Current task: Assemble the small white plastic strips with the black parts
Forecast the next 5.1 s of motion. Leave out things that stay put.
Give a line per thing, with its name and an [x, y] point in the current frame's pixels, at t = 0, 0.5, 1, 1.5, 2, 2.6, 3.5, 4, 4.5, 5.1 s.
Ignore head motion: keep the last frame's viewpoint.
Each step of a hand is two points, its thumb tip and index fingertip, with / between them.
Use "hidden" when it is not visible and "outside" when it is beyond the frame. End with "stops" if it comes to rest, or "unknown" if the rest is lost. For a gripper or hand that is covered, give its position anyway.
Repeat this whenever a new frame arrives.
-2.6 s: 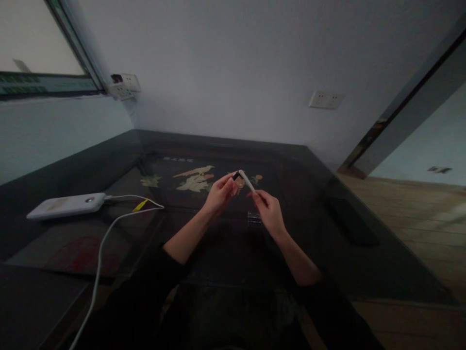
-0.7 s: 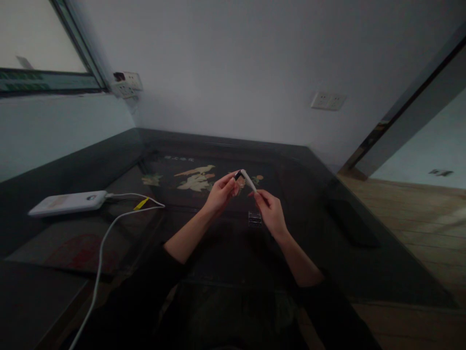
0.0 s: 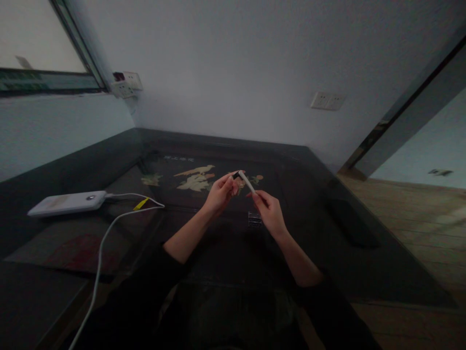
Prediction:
small black part: [236, 175] [238, 173] [237, 175] [238, 173] [237, 175] [236, 174] [236, 173] [237, 175] [241, 177] [249, 193]
left hand: [233, 178]/[243, 173] [233, 176]/[243, 172] [233, 178]/[241, 174] [233, 176]/[242, 172] [235, 179]/[241, 173] [234, 175]/[243, 171] [234, 175]/[242, 171] [236, 178]/[241, 173] [239, 179]/[244, 176] [258, 197]/[257, 193]

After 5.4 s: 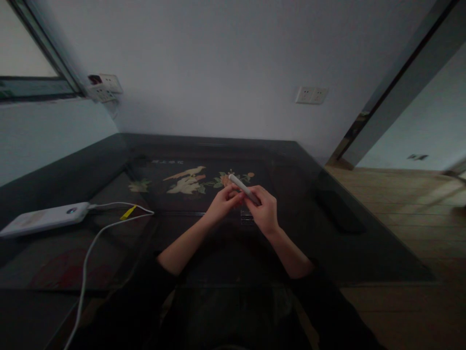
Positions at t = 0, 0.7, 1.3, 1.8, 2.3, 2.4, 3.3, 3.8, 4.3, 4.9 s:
white-handled small brush: [244, 189] [252, 183] [252, 182] [251, 183] [254, 182] [255, 182] [241, 181] [236, 186] stops
small black part: [238, 193] [243, 190] [242, 190] [241, 191] [240, 189] [239, 190] [220, 174] [223, 177] stops
left hand: [245, 194]/[243, 192] [238, 188]/[237, 194] [236, 186]/[232, 193] [237, 187]/[232, 194] [235, 185]/[244, 192] [235, 186]/[244, 193] [215, 170]/[223, 176] [220, 175]/[227, 175] stops
right hand: [245, 196]/[242, 195] [245, 193]/[246, 191] [246, 192]/[246, 188] [245, 192]/[245, 189] [244, 193]/[244, 191] [244, 193]/[243, 190] [242, 192]/[237, 189] [237, 195]/[232, 193] stops

